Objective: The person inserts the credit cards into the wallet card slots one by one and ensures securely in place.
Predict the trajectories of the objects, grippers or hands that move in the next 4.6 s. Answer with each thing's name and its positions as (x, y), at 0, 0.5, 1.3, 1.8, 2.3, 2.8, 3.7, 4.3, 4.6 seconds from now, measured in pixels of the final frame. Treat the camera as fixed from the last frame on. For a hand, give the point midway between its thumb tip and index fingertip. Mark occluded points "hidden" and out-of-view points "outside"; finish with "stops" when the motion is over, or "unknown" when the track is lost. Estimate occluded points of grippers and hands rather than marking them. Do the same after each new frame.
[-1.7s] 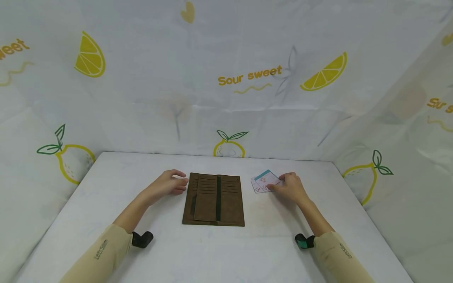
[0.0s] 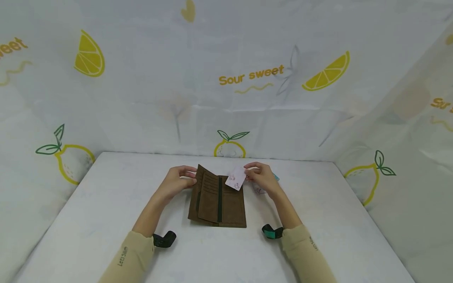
pale pink floral card: (236, 178) (235, 182) (233, 185) (232, 187) (232, 190) (232, 192) stops
blue card: (276, 178) (276, 178) (276, 178) (276, 178) (276, 178) (276, 178) (276, 178) (276, 178) (265, 178)
right hand: (251, 170) (248, 174) (245, 177) (243, 182) (242, 186) (241, 190) (240, 195) (261, 175) (278, 174)

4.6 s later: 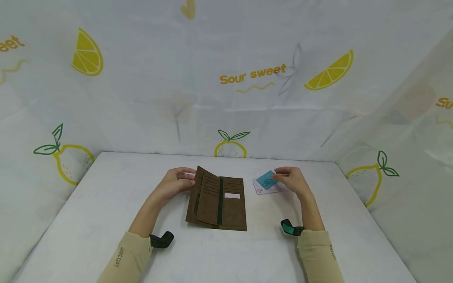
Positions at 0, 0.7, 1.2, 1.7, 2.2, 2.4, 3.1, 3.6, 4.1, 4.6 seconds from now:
blue card: (268, 180) (267, 179) (266, 178) (264, 177) (256, 178) (253, 177) (238, 178) (222, 179) (214, 180) (212, 181)
right hand: (279, 174) (278, 179) (282, 173) (278, 169) (268, 168) (266, 168) (251, 169) (236, 170) (226, 171) (225, 172)

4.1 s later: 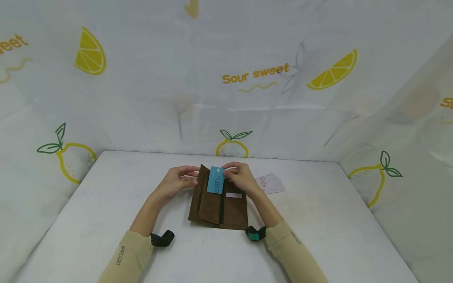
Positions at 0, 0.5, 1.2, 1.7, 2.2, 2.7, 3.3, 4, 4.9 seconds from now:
blue card: (216, 180) (214, 181) (214, 181) (213, 182) (213, 183) (213, 185) (212, 188) stops
right hand: (228, 171) (227, 172) (226, 172) (224, 173) (225, 176) (224, 181) (222, 187) (222, 191) (258, 178)

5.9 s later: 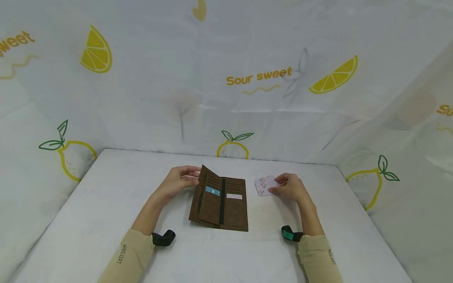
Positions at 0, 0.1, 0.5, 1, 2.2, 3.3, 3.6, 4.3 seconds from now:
pale pink floral card: (268, 186) (268, 185) (265, 184) (262, 182) (243, 181) (236, 183) (237, 184) (236, 188)
right hand: (279, 187) (279, 187) (279, 183) (275, 172) (254, 172) (246, 178) (246, 179) (244, 187)

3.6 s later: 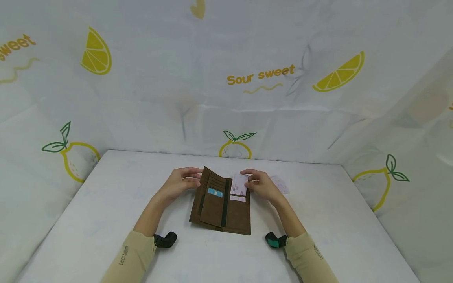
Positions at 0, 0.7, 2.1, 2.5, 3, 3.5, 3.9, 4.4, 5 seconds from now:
pale pink floral card: (280, 185) (280, 185) (280, 185) (280, 185) (271, 185) (270, 186) (269, 185) (268, 184) (264, 179)
right hand: (248, 180) (246, 187) (247, 189) (269, 177) (284, 180) (282, 182) (280, 182) (280, 182) (274, 169)

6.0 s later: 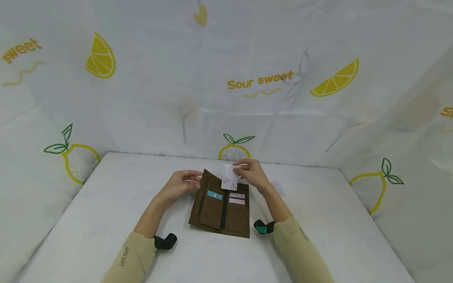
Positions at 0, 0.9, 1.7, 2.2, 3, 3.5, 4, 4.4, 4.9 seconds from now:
pale pink floral card: (230, 178) (218, 181) (217, 183) (216, 186) stops
right hand: (239, 168) (227, 171) (226, 178) (225, 184) (223, 190) (228, 186) (255, 183) (281, 185) (283, 189)

